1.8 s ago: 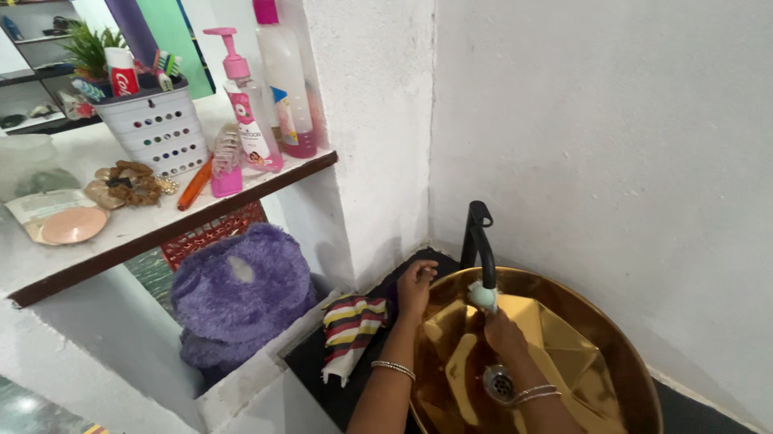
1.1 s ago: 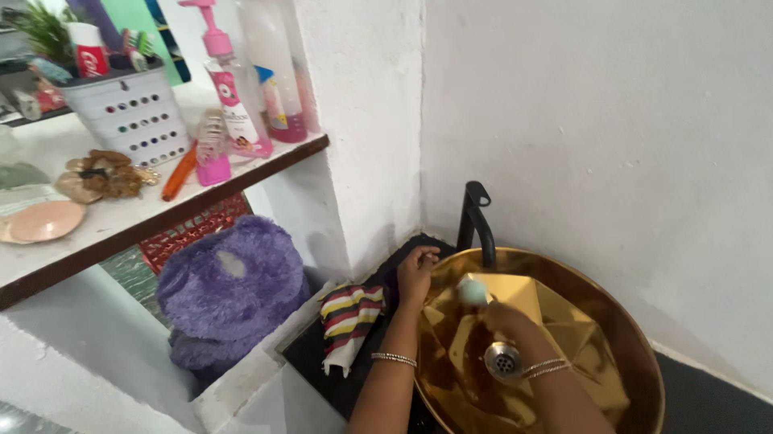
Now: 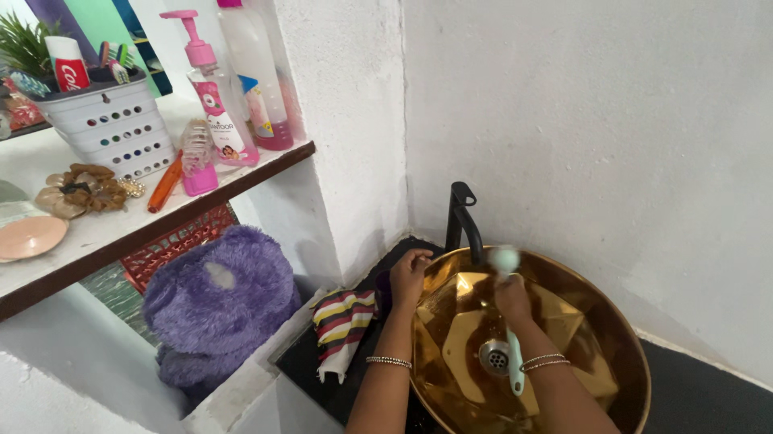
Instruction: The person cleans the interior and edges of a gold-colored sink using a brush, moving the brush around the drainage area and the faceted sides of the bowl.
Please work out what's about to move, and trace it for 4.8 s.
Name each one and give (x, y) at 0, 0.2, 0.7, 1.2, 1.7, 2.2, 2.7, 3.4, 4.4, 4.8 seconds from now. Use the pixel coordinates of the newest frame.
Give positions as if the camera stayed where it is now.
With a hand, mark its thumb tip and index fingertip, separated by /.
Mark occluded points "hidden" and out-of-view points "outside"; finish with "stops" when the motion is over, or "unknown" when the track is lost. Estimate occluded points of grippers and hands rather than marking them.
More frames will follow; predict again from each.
mint green scrub brush: (505, 263) (468, 271) (465, 274) (474, 279) (434, 369) (426, 327) (433, 304) (431, 312) (444, 318) (449, 291)
left hand: (423, 257)/(429, 253) (426, 260)/(431, 256) (428, 262)/(433, 259) (426, 259)/(431, 257) (424, 261)/(429, 256) (423, 272)/(432, 259) (422, 273)/(430, 259) (425, 270)/(432, 259) stops
right hand: (499, 275)/(506, 282) (473, 290)/(478, 285) (473, 297)/(476, 286) (483, 296)/(483, 290) (458, 370)/(445, 371) (448, 336)/(430, 323) (449, 313)/(448, 299) (447, 322)/(444, 307) (472, 350)/(477, 352) (473, 309)/(469, 299)

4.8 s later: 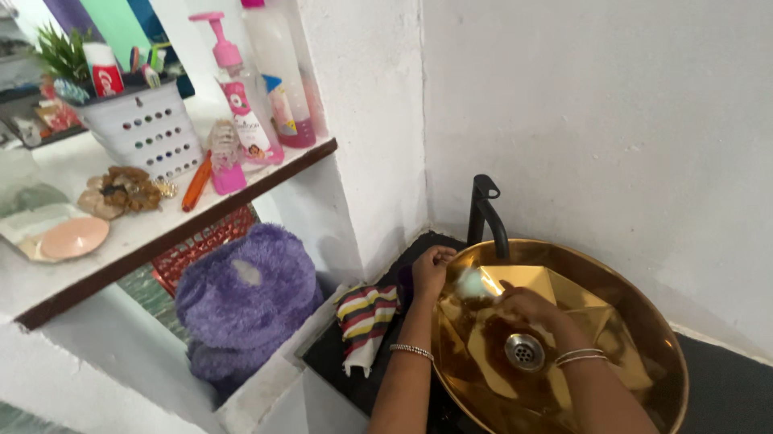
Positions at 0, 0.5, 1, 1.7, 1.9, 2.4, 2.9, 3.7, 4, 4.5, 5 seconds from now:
mint green scrub brush: (472, 285) (487, 262) (503, 264) (488, 267) (523, 257) (524, 255) (520, 254) (553, 252) (485, 276) (547, 268) (456, 329)
right hand: (498, 302)/(492, 293) (498, 281)/(500, 295) (506, 288)/(512, 290) (493, 281)/(497, 289) (523, 280)/(526, 288) (519, 269)/(523, 283) (518, 275)/(523, 281) (552, 267)/(558, 277) (492, 291)/(493, 294) (561, 282)/(566, 283) (473, 324)/(468, 322)

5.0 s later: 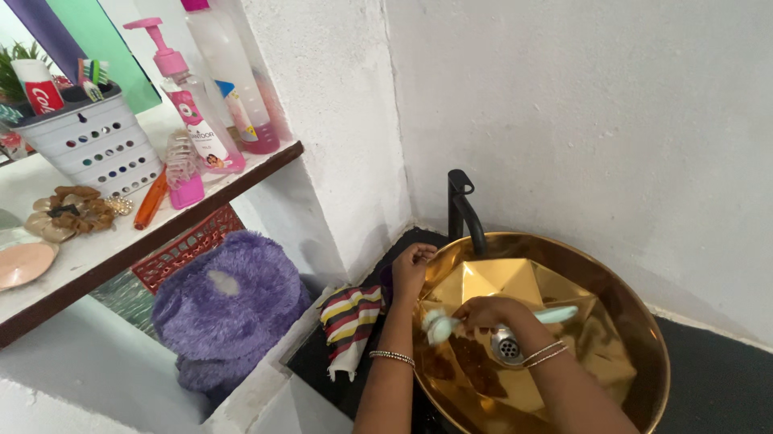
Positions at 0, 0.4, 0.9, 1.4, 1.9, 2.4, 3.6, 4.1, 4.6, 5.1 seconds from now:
mint green scrub brush: (442, 327) (437, 319) (451, 374) (433, 307) (496, 413) (464, 374) (480, 338) (495, 285) (536, 258) (519, 282)
left hand: (425, 257)/(433, 249) (425, 256)/(432, 248) (429, 260)/(436, 250) (428, 262)/(435, 251) (425, 259)/(433, 249) (423, 262)/(434, 251) (424, 261)/(434, 250) (423, 260)/(433, 252) (478, 287)/(481, 275) (480, 293)/(489, 284)
right hand: (458, 321)/(454, 319) (461, 339)/(448, 326) (462, 362)/(456, 363) (448, 304)/(445, 293) (509, 391)/(490, 385) (473, 353)/(459, 353) (498, 333)/(495, 314) (509, 299)/(519, 305) (526, 260)/(517, 263) (570, 299)/(562, 292)

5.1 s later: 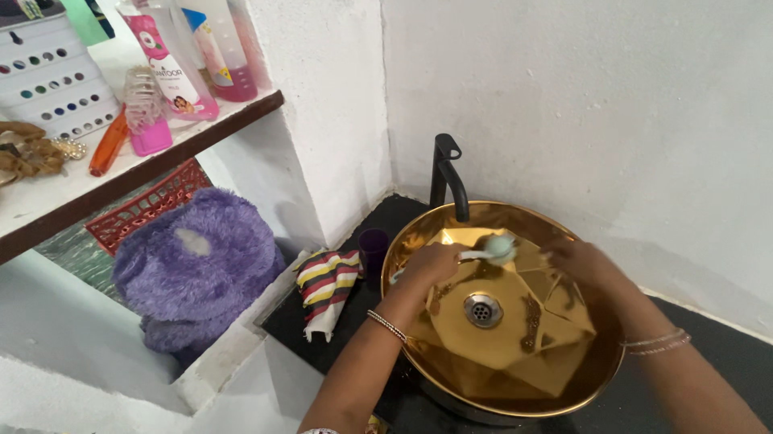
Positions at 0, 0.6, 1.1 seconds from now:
mint green scrub brush: (495, 248) (545, 367) (546, 264)
left hand: (456, 258)/(466, 250) (484, 323)/(496, 330) (492, 264)/(511, 257)
right hand: (543, 264)/(534, 258) (561, 269)/(558, 261) (575, 260)/(571, 253)

